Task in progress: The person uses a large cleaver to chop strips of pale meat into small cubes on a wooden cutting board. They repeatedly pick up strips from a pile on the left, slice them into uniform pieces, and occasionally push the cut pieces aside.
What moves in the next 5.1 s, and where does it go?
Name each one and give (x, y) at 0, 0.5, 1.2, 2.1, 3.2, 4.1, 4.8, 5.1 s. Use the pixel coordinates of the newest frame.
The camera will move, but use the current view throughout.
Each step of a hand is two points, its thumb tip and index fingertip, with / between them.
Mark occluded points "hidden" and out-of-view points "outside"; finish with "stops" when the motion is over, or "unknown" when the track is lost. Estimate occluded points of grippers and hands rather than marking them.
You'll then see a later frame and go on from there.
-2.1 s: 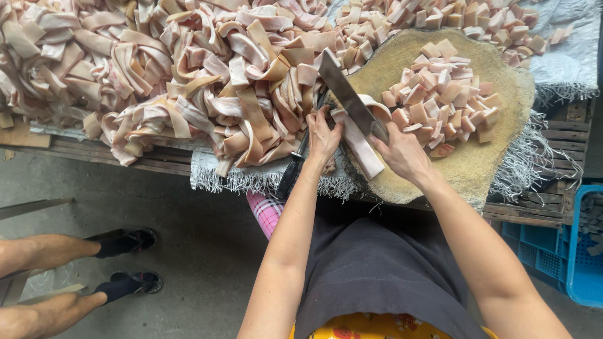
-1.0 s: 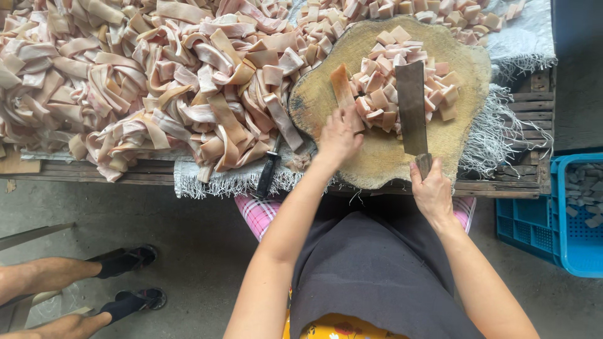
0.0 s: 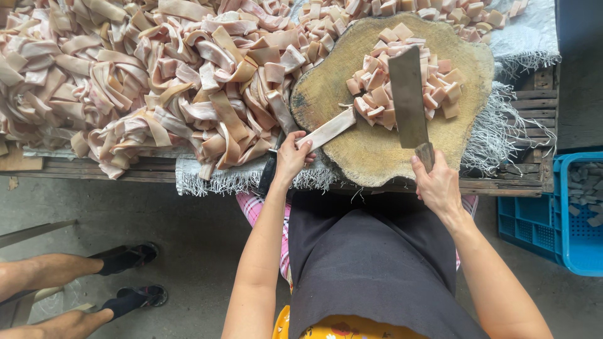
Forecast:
large cleaver: (409, 102) (342, 104) (333, 88) (336, 96) (353, 88) (354, 60) (326, 105) (337, 99)
tan-skinned meat strip: (327, 130) (328, 132) (327, 120) (320, 127) (328, 123) (337, 120) (335, 122) hidden
left hand: (309, 141)/(307, 134) (304, 138)/(301, 134) (313, 135)/(314, 125) (300, 135)/(299, 127) (311, 125)/(310, 120) (323, 123)/(322, 119) (311, 119)/(311, 113) (335, 129)/(329, 123)
right hand: (412, 157)/(421, 159) (363, 145)/(377, 145) (353, 130)/(368, 119) (358, 138)/(374, 131) (374, 132)/(385, 135) (362, 130)/(376, 123) (350, 145)/(364, 137) (360, 144)/(370, 146)

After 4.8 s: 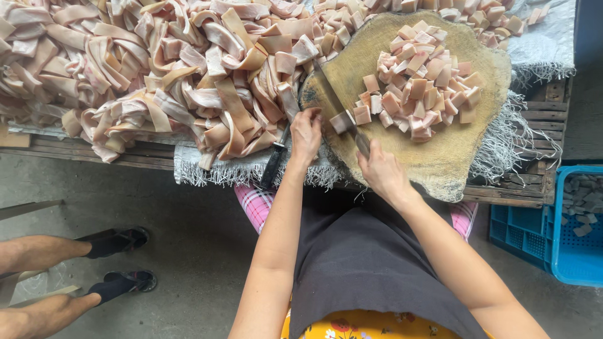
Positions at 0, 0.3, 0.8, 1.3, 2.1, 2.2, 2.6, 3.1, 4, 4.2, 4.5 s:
large cleaver: (336, 104) (347, 98) (506, 109) (526, 13) (469, 64) (472, 64) (473, 63) (438, 88) (418, 99) (400, 75) (386, 64)
pale meat strip: (289, 104) (289, 104) (289, 104) (289, 104) (289, 104) (289, 104) (289, 104) (289, 104) (346, 119) (350, 119) (353, 119)
heap of meat cubes: (423, 81) (423, 81) (420, 74) (447, 2) outside outside outside hidden hidden hidden hidden
left hand: (318, 117)/(319, 110) (342, 129)/(337, 122) (416, 147)/(394, 98) (444, 32)/outside (375, 35)/(403, 33) outside (281, 28)/(284, 24) (292, 124)/(281, 121) (323, 122)/(315, 117) (323, 126)/(316, 121) (323, 126)/(317, 121)
right hand: (359, 147)/(373, 139) (368, 146)/(378, 148) (474, 159)/(482, 168) (477, 71)/(485, 76) (456, 122)/(466, 127) (458, 123)/(467, 130) (461, 122)/(470, 125) (438, 151)/(449, 154) (420, 155)/(436, 150) (415, 143)/(428, 138) (397, 136)/(410, 128)

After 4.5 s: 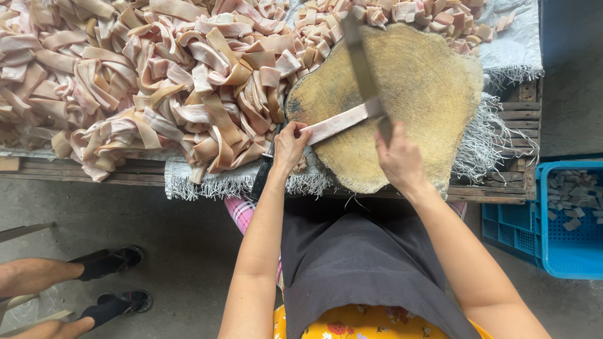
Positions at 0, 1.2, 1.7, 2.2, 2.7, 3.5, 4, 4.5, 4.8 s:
large cleaver: (365, 71) (358, 85) (341, 88) (335, 92) (350, 60) (333, 99) (323, 100) (349, 77) (310, 115)
pale meat strip: (337, 123) (322, 125) (322, 120) (324, 122) (327, 122) (328, 124) (331, 122) hidden hidden
left hand: (309, 131)/(304, 127) (299, 129)/(295, 127) (303, 127)/(299, 124) (309, 125)/(305, 123) (315, 123)/(311, 120) (322, 123)/(318, 121) (319, 122)/(315, 115) (287, 128)/(284, 118) (253, 118)/(236, 113)
right hand: (379, 138)/(391, 130) (377, 130)/(387, 129) (362, 138)/(373, 136) (356, 138)/(368, 133) (362, 129)/(375, 125) (356, 147)/(367, 149) (351, 143)/(363, 135) (364, 138)/(372, 136) (341, 156)/(353, 152)

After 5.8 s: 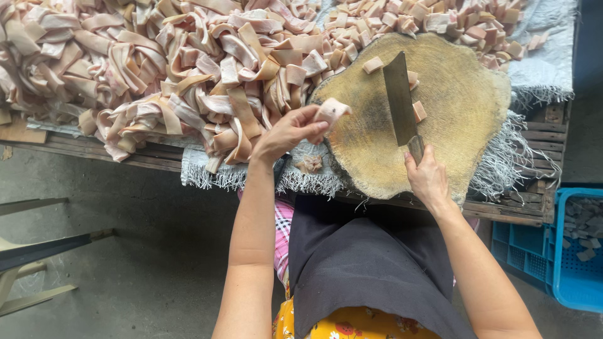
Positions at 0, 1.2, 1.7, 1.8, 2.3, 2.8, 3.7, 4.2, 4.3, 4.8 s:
large cleaver: (400, 102) (399, 101) (405, 96) (404, 100) (374, 86) (424, 59) (365, 93) (353, 103) (359, 97) (343, 101)
narrow pink meat strip: (332, 113) (353, 128) (349, 128) (349, 128) (352, 129) (348, 127) (344, 125) stops
left hand: (324, 126)/(331, 117) (337, 140)/(337, 135) (315, 173)/(317, 167) (314, 150)/(309, 140) (324, 140)/(321, 136) (327, 131)/(325, 129) (334, 126)/(331, 123) (336, 123)/(335, 121) stops
right hand: (406, 154)/(423, 152) (403, 153)/(420, 152) (408, 148)/(421, 148) (409, 152)/(418, 155) (385, 143)/(399, 139) (413, 120)/(422, 115) (384, 143)/(393, 143) (371, 153)/(383, 152) (378, 146)/(388, 147) (363, 151)/(376, 149)

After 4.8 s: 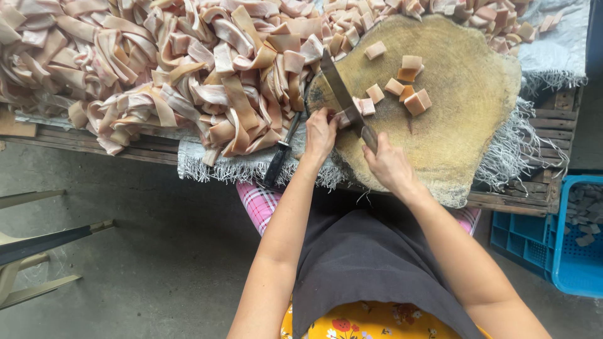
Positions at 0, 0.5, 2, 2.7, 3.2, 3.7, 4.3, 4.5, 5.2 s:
large cleaver: (343, 94) (335, 108) (381, 57) (401, 48) (371, 68) (357, 84) (356, 85) (379, 50) (379, 53)
wide white meat strip: hidden (279, 86) (343, 113) (338, 115) (337, 117) (337, 118) (341, 120) (341, 121) (346, 118)
left hand: (335, 117)/(332, 111) (285, 99)/(278, 89) (317, 114)/(314, 110) (317, 119)/(314, 114) (320, 119)/(317, 114) (324, 119)/(320, 114) (330, 121)/(327, 118) (332, 120)/(328, 117) (335, 118)/(333, 114)
right hand: (363, 147)/(377, 144) (362, 159)/(373, 155) (401, 133)/(415, 130) (405, 117)/(413, 117) (387, 128)/(398, 128) (376, 137)/(388, 137) (375, 143)/(386, 142) (388, 130)/(400, 125) (380, 134)/(391, 128)

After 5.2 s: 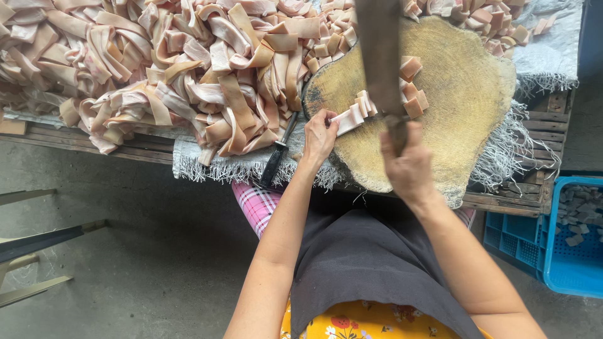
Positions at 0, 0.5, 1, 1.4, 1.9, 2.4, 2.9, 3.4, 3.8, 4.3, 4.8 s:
large cleaver: (382, 58) (385, 60) (360, 88) (333, 127) (409, 89) (393, 66) (370, 90) (359, 93) (392, 53) (378, 54) (349, 97)
flat tan meat strip: (237, 102) (237, 102) (237, 102) (237, 103) (266, 104) (345, 115) (342, 121) (343, 121) (347, 119) (350, 119) (342, 125)
left hand: (335, 121)/(333, 117) (330, 116)/(327, 109) (332, 126)/(329, 116) (255, 128)/(235, 114) (265, 104)/(270, 103) (323, 119)/(321, 114) (324, 119)/(322, 115) (330, 119)/(327, 115) (336, 116)/(334, 114) (335, 115)/(334, 109) (337, 122)/(335, 115)
right hand: (381, 139)/(392, 133) (388, 140)/(398, 136) (375, 143)/(380, 146) (365, 172)/(378, 169) (415, 144)/(429, 149) (406, 133)/(417, 132) (389, 144)/(401, 144) (378, 146)/(390, 145) (387, 133)/(398, 127) (391, 137)/(402, 132) (372, 146)/(382, 151)

